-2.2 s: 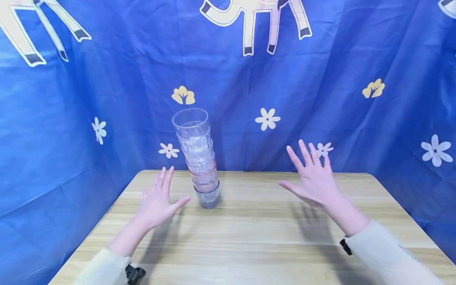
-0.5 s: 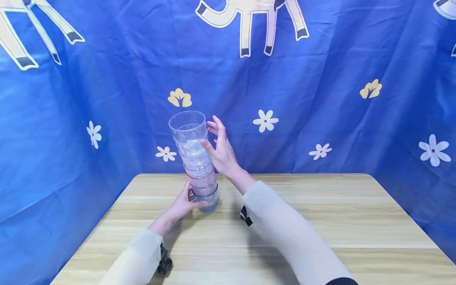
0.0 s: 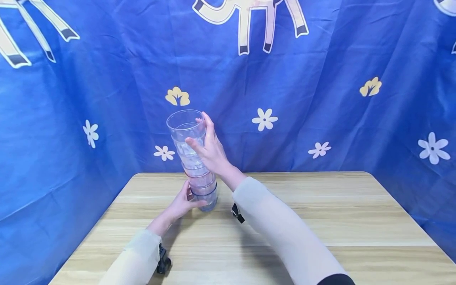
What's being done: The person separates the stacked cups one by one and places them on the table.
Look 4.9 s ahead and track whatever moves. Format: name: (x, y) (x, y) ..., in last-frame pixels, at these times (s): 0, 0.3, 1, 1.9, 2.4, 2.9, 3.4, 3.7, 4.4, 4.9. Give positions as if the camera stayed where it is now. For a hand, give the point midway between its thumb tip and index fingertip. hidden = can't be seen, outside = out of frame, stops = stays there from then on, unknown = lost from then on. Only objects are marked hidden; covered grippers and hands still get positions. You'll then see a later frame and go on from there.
clear glass cup: (188, 132) (186, 132) (189, 132) (196, 127) (207, 112) (235, 108) (260, 128) (259, 149) (252, 183) (251, 191)
right hand: (183, 124) (179, 124) (183, 124) (190, 121) (202, 108) (232, 102) (254, 124) (252, 146) (243, 178) (242, 184)

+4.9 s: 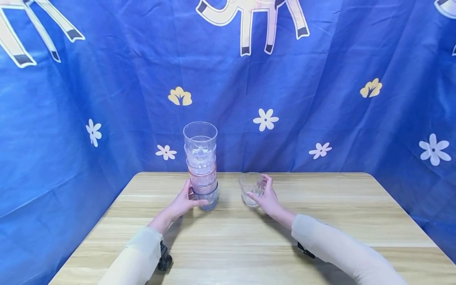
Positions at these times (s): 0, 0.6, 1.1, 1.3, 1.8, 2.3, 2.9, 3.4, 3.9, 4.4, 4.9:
clear glass cup: (200, 142) (200, 142) (200, 142) (200, 142) (200, 142) (200, 142) (200, 142) (201, 142) (202, 135) (212, 121) (249, 118)
right hand: (243, 184) (244, 187) (248, 167) (247, 153) (224, 138) (198, 141) (192, 140) (192, 139) (193, 131) (201, 119) (238, 116)

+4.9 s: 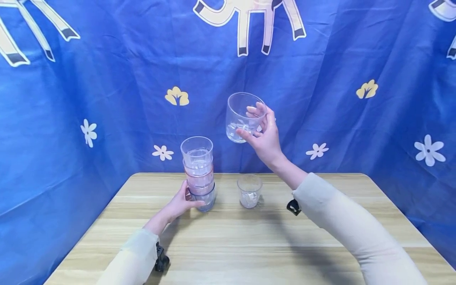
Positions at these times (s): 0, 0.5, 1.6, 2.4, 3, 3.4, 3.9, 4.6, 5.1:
clear glass cup: (245, 118) (270, 139) (282, 188) (275, 192) stops
right hand: (235, 117) (261, 139) (272, 186) (266, 190) (273, 176) (240, 154) (198, 155) (188, 154) (188, 154)

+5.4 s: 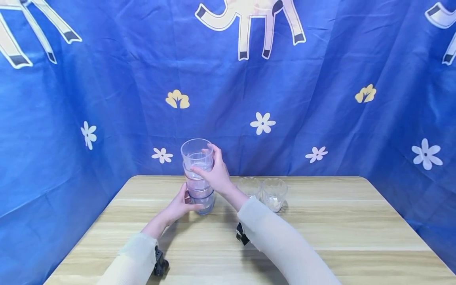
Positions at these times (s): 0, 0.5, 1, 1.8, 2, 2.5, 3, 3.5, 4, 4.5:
clear faceted cup: (198, 158) (206, 143) (226, 139) (287, 159) (299, 163) (309, 186) (304, 196) (302, 198) stops
right hand: (188, 155) (197, 142) (217, 137) (277, 158) (291, 163) (301, 184) (296, 193) (293, 196) (294, 194) (294, 175)

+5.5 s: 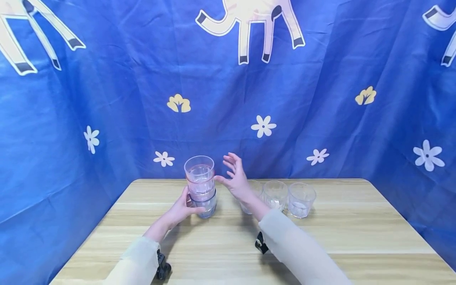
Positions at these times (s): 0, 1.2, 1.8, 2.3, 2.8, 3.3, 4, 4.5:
clear faceted cup: (200, 173) (200, 173) (199, 173) (200, 171) (206, 154) (227, 155) (254, 204) (256, 220)
right hand: (210, 164) (191, 169) (190, 169) (191, 166) (199, 150) (220, 150) (244, 201) (246, 216)

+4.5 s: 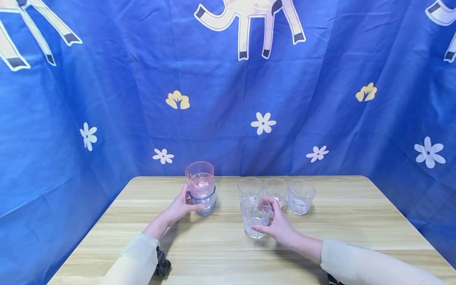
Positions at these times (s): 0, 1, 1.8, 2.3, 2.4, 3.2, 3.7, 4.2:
right hand: (246, 213) (244, 214) (228, 181) (211, 169) (209, 169) (194, 176) (192, 177) (194, 171)

